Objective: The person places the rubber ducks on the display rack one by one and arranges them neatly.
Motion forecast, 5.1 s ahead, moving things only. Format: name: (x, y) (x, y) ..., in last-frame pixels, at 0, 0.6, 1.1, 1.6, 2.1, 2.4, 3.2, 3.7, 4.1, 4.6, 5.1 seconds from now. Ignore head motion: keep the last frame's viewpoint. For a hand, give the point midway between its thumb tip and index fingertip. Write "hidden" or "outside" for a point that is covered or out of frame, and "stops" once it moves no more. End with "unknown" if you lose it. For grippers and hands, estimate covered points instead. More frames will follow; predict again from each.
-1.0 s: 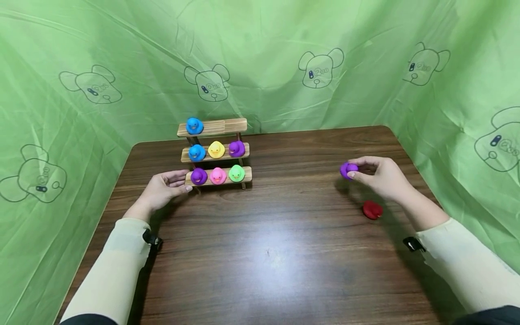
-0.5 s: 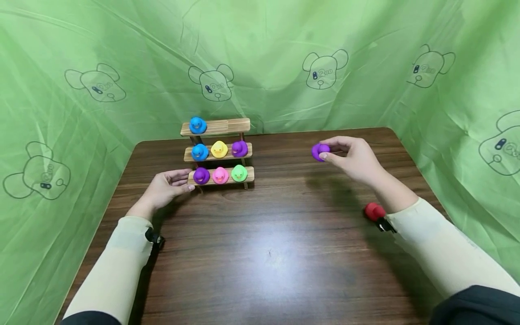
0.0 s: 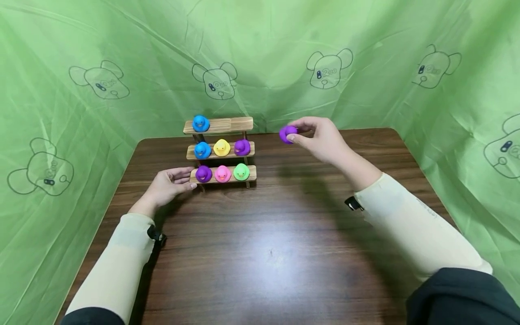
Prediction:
purple rubber duck: (288, 135) (249, 121) (225, 120) (219, 121) stops
right hand: (286, 133) (244, 118) (219, 116) (212, 118) (213, 116) (220, 116) (286, 150) (340, 173) (362, 189) (376, 206) (377, 214)

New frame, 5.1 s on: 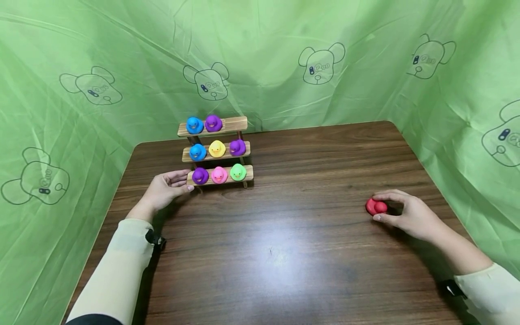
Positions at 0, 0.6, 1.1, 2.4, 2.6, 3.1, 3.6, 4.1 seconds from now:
red rubber duck: (376, 207) (376, 207) (375, 206) (306, 155) (296, 148) (259, 127) (236, 120) (232, 120)
right hand: (375, 209) (375, 209) (376, 208) (306, 155) (295, 148) (255, 127) (230, 119) (225, 118)

